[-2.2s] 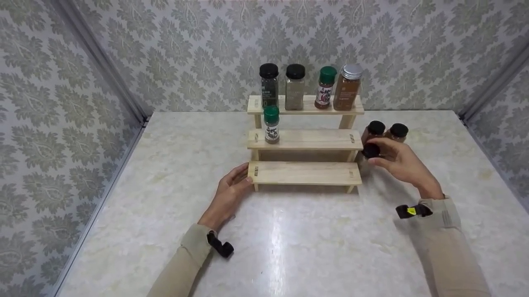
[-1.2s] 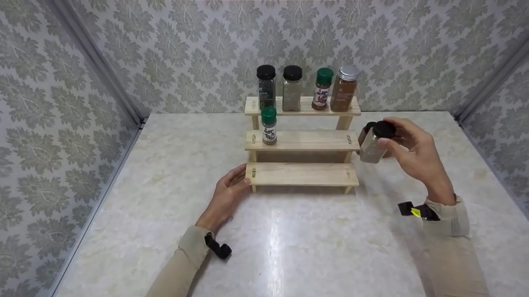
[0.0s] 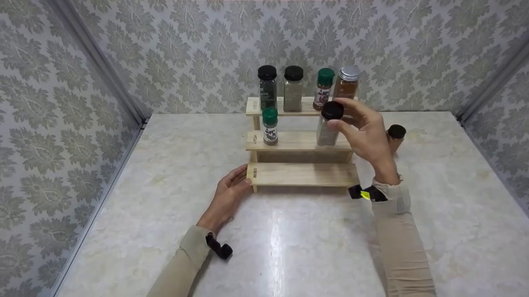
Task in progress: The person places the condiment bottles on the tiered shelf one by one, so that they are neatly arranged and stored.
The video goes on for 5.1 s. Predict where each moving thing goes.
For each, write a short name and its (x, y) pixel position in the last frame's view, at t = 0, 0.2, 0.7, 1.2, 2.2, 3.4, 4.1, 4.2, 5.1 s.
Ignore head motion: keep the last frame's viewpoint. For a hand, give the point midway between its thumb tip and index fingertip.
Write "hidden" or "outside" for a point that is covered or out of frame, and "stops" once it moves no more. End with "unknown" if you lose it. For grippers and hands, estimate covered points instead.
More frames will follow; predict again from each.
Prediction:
black-capped jar of grey spice: (329, 125) (319, 126) (304, 127) (294, 128) stops
black-capped jar of orange spice: (393, 140) (393, 140) (393, 140) (393, 140) (393, 140) (393, 140) (391, 141) (391, 141) (411, 118)
right hand: (327, 111) (317, 112) (302, 114) (290, 114) (366, 95) (393, 116) (388, 127) (389, 127) (409, 101)

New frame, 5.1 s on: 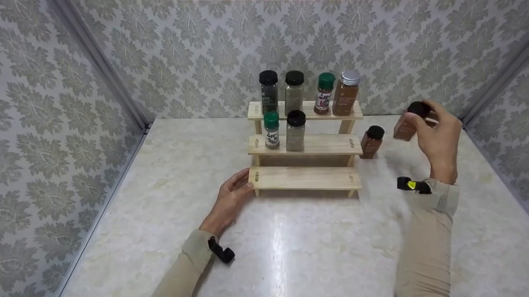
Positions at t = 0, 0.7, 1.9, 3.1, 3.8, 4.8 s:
black-capped jar of orange spice: (411, 121) (396, 113) (346, 115) (323, 130) stops
right hand: (410, 104) (397, 94) (343, 99) (319, 114) (345, 103) (365, 132)

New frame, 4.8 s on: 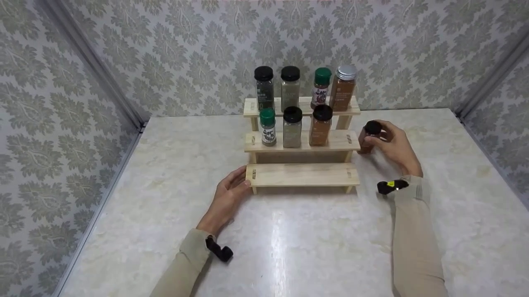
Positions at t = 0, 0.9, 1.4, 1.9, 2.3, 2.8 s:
black-capped jar of reddish-brown spice: (369, 137) (382, 118) (388, 107) (370, 108) (357, 113) (344, 123)
right hand: (363, 127) (378, 108) (385, 95) (368, 96) (355, 102) (342, 108)

